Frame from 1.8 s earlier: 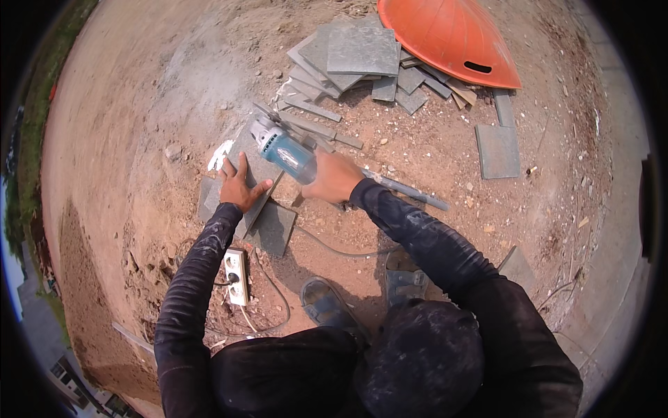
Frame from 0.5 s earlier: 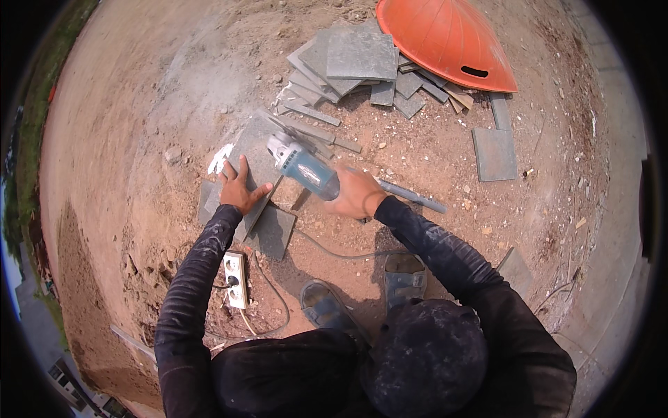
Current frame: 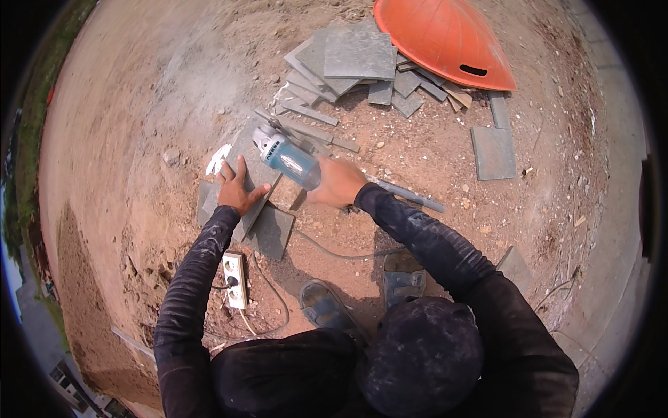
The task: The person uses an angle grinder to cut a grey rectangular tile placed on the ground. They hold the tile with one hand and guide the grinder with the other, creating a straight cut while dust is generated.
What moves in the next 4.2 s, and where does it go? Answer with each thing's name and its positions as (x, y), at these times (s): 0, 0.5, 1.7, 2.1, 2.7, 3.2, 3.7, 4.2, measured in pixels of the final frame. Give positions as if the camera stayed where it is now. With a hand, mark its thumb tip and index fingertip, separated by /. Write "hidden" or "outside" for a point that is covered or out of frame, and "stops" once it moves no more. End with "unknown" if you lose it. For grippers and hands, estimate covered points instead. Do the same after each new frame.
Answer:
teal angle grinder: (286, 158) (271, 147) (247, 132) stops
right hand: (313, 197)/(327, 170) (295, 185)/(310, 159) (268, 166)/(282, 147) stops

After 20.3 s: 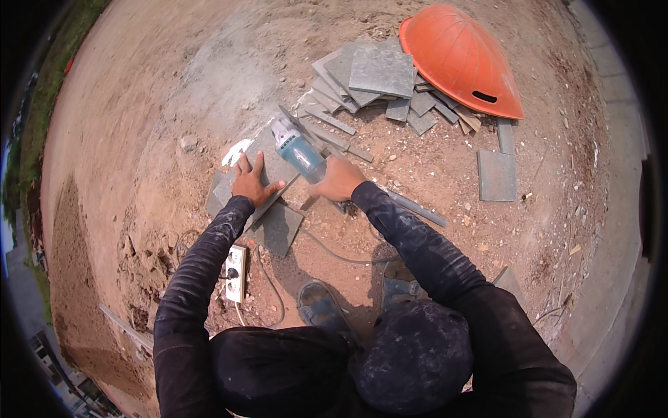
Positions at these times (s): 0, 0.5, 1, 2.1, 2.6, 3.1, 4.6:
right hand: (315, 191)/(333, 171) (318, 195)/(338, 175) (319, 194)/(337, 175) (315, 191)/(332, 175) (320, 198)/(340, 177) stops

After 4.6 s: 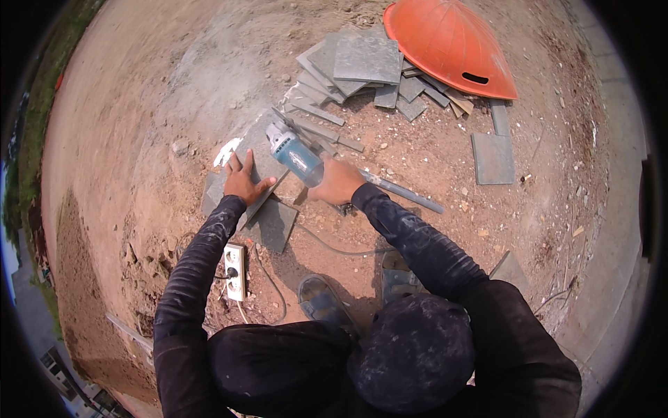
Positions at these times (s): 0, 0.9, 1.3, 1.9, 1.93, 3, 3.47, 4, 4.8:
teal angle grinder: (295, 156) (298, 157) (296, 154) (303, 162) (304, 163) (301, 160) (304, 163) (309, 163) (299, 158)

